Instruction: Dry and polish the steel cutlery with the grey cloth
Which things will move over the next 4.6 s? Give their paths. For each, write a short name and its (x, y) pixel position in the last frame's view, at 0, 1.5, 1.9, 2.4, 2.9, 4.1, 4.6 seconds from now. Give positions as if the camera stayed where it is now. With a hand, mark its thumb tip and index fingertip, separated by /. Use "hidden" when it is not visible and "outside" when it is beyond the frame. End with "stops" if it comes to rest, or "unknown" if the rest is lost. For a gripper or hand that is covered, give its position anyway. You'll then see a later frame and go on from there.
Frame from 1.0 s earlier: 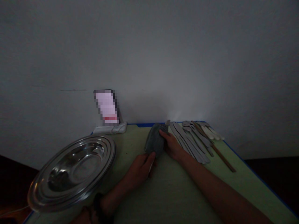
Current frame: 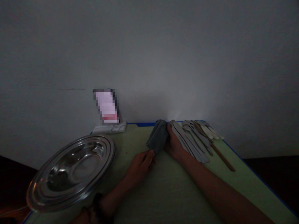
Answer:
steel table knife: (156, 152) (158, 139) (157, 151) (164, 155) (163, 157) (164, 155) (162, 153)
left hand: (154, 150)/(154, 163) (154, 150)/(153, 165) (157, 153)/(156, 166) (163, 179)/(167, 174) (162, 177)/(166, 152) (162, 179)/(169, 159) (164, 172)/(162, 158)
right hand: (166, 124)/(159, 127) (153, 136)/(155, 136) (166, 126)/(160, 129) (167, 125)/(161, 127) (164, 126)/(158, 129) stops

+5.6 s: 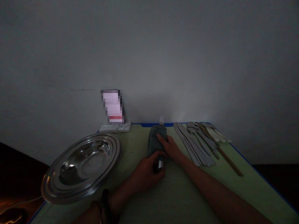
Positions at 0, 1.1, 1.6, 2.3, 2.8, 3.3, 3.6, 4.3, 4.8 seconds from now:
grey cloth: (156, 139) (161, 137) (160, 139) (160, 139) (166, 132) (166, 135) (165, 136) (167, 135) (164, 136)
steel table knife: (161, 146) (162, 146) (162, 146) (163, 146) (168, 135) (168, 142) (168, 141) (167, 152) (165, 153)
left hand: (161, 170)/(167, 159) (163, 164)/(170, 163) (164, 172)/(172, 173) (166, 167)/(172, 167) (161, 151)/(164, 153) (168, 159)/(162, 154) (169, 164)/(163, 159) (166, 169)/(165, 163) (163, 169)/(164, 168)
right hand: (157, 134)/(156, 139) (161, 131)/(158, 135) (161, 131)/(158, 135) (160, 131)/(156, 136) (172, 123)/(165, 127) (170, 124)/(163, 132) (166, 127)/(160, 132) (173, 124)/(160, 129) (168, 126)/(160, 129)

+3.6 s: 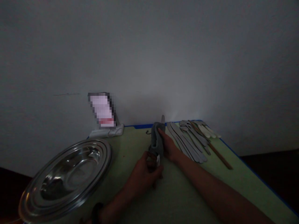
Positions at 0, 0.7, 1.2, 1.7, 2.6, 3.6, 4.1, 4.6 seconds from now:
grey cloth: (157, 138) (160, 136) (156, 137) (155, 140) hidden (160, 139) (158, 140) (150, 138)
steel table knife: (160, 142) (160, 153) (157, 155) (156, 160) (157, 160) (158, 158) (159, 147) (152, 133)
left hand: (162, 166)/(156, 161) (160, 171)/(158, 165) (157, 171)/(157, 170) (157, 173)/(161, 170) (165, 179)/(161, 187) (161, 179)/(159, 187) (153, 160)/(152, 160) (149, 155)/(151, 160)
right hand: (158, 129)/(153, 134) (165, 124)/(153, 130) (160, 127)/(153, 130) (156, 129)/(151, 132) unknown

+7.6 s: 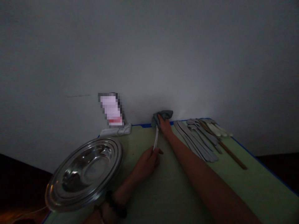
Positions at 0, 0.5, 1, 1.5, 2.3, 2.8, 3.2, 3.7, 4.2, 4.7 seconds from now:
grey cloth: (161, 118) (162, 136) (167, 132) (171, 127) (160, 139) (173, 123) (184, 128) (165, 134) (169, 143) (154, 162)
steel table knife: (156, 136) (160, 140) (172, 155) (163, 147) (179, 163) (151, 116) (140, 115) (135, 118) (122, 116) (144, 113)
left hand: (159, 148)/(162, 154) (162, 154)/(161, 164) (173, 176)/(168, 187) (164, 158)/(168, 164) (150, 127)/(146, 139) (128, 96)/(127, 99) (108, 95)/(107, 97) (114, 96)/(115, 99) (90, 94)/(90, 94) (122, 95)/(122, 96)
right hand: (158, 114)/(156, 117) (157, 135)/(157, 141) unknown

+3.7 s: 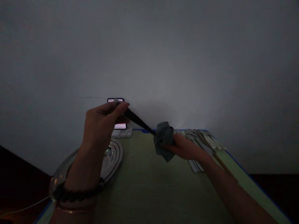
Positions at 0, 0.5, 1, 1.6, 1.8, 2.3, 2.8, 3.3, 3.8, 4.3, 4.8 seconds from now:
grey cloth: (164, 141) (167, 149) (152, 166) stops
steel table knife: (142, 123) (130, 120) (150, 120) (199, 130) (184, 142) (182, 150) (183, 151) (182, 155) (178, 156) (174, 154) (176, 155)
bunch of steel table knives: (192, 156) (192, 156) (192, 156) (192, 156) (192, 156) (191, 148) (191, 147) (189, 149) stops
left hand: (128, 104)/(129, 106) (110, 101)/(109, 101) (135, 104)/(134, 104) (179, 140)/(174, 125) (173, 149)/(171, 138) (182, 148)/(175, 137) (186, 151)/(181, 138) (183, 148)/(182, 142) (182, 147)/(181, 139) (181, 147)/(177, 138) (184, 149)/(179, 139)
right hand: (161, 147)/(163, 151) (163, 154)/(170, 157) (172, 132)/(170, 124) (192, 126)/(192, 131) (179, 143)/(182, 144) (194, 149)/(189, 146) (194, 159)/(191, 150) (195, 162)/(191, 151) (193, 166)/(185, 153) (194, 167)/(188, 151) (194, 162)/(191, 152)

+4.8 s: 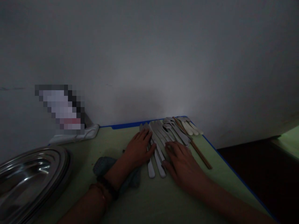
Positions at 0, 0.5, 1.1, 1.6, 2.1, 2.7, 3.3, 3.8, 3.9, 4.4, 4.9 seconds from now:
steel table knife: (148, 154) (150, 151) (150, 151) (150, 150) (151, 147) (151, 147) (150, 147) (151, 147) (151, 147) (148, 147) (148, 147)
left hand: (157, 145)/(153, 133) (160, 146)/(159, 133) (163, 150)/(165, 137) (168, 162)/(169, 140) (168, 173)/(171, 143) (170, 169)/(174, 146) (174, 167)/(169, 140) (172, 165)/(164, 138) (173, 165)/(164, 137) (169, 159)/(159, 135) (170, 159)/(160, 137)
right hand: (165, 160)/(164, 148) (170, 154)/(169, 142) (172, 151)/(169, 144) (184, 152)/(171, 144) (183, 156)/(174, 141) (181, 165)/(172, 145) (176, 164)/(169, 145) (174, 164)/(168, 147) (174, 165)/(167, 149) (172, 166)/(164, 150) (173, 164)/(166, 147)

